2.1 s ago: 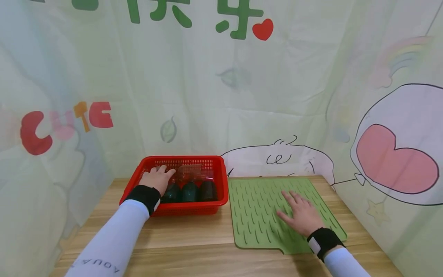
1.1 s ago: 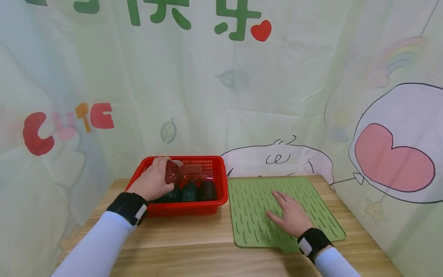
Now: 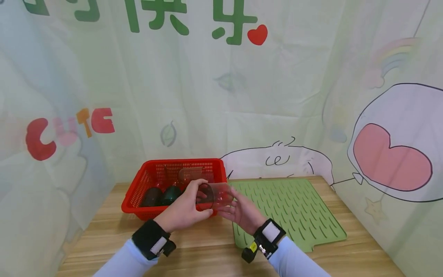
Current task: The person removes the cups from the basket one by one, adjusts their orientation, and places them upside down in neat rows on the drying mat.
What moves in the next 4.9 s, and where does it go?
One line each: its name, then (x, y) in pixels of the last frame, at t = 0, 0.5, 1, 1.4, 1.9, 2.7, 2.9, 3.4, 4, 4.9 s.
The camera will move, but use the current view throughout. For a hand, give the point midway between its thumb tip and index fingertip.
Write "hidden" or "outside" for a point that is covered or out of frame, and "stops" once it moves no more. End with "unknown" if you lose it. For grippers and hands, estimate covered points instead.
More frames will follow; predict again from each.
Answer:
pink translucent cup: (215, 195) (224, 199) (231, 202) (236, 203) (237, 202) (255, 183) (253, 180) (248, 177) (243, 178) (240, 179)
left hand: (202, 196) (210, 203) (218, 207) (222, 209) (217, 209) (197, 213) stops
right hand: (217, 186) (225, 187) (229, 189) (226, 193) (227, 193) (247, 173) (247, 171) (242, 170) (237, 171) (234, 173)

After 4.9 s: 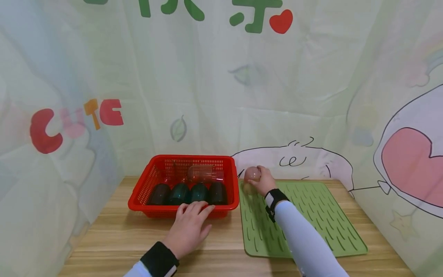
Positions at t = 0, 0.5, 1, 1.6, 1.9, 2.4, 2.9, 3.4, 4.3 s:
left hand: (206, 216) (206, 216) (206, 215) (205, 214) (205, 214) (197, 193) (196, 173) (197, 170) (204, 174)
right hand: (245, 173) (246, 173) (261, 187) (275, 248) (276, 258) stops

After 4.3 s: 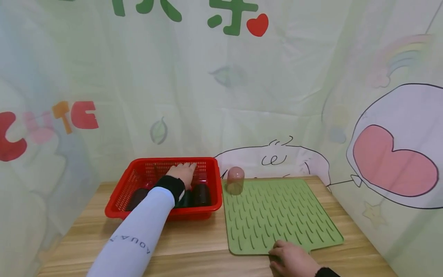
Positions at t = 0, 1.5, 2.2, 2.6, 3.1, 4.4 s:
amber translucent cup: hidden (191, 169) (205, 186) (217, 200) (221, 206) (231, 211)
left hand: (187, 176) (181, 167) (194, 181) (204, 190) (208, 195) (211, 199)
right hand: (261, 258) (261, 259) (261, 259) (261, 259) (260, 258) (221, 211)

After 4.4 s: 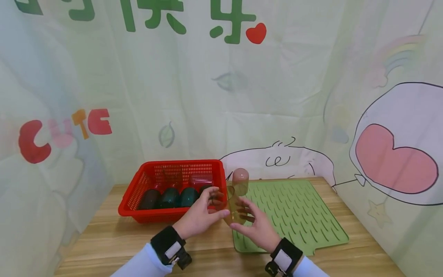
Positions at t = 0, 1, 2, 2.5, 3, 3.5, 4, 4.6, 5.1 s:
amber translucent cup: (233, 207) (237, 217) (233, 208) (241, 205) (245, 205) (252, 202) (261, 190) (266, 176) (266, 175)
left hand: (216, 198) (221, 211) (219, 208) (221, 211) (214, 214) (204, 220) stops
right hand: (225, 209) (227, 214) (233, 205) (237, 197) (241, 195) (249, 191) (258, 180) (261, 167) (261, 167)

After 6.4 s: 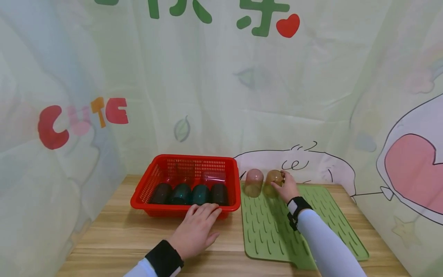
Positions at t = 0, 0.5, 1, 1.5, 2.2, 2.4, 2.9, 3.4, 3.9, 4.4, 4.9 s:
left hand: (213, 221) (213, 221) (213, 221) (213, 221) (213, 221) (213, 220) (213, 220) (210, 212) (198, 187) (192, 174) (186, 165)
right hand: (268, 176) (268, 176) (272, 176) (275, 188) (275, 246) (276, 256) (275, 265) stops

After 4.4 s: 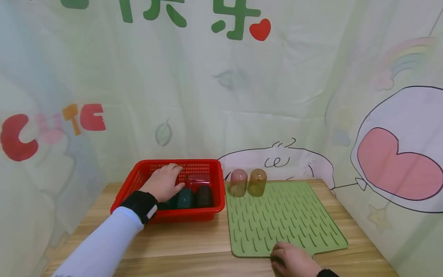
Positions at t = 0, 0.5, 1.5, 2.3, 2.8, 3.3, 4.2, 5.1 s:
clear peach-tinted cup: hidden hidden hidden hidden hidden (175, 173) (184, 175) (206, 195)
left hand: (176, 177) (170, 169) (171, 172) (169, 176) (169, 174) (167, 170) (173, 174) (192, 197)

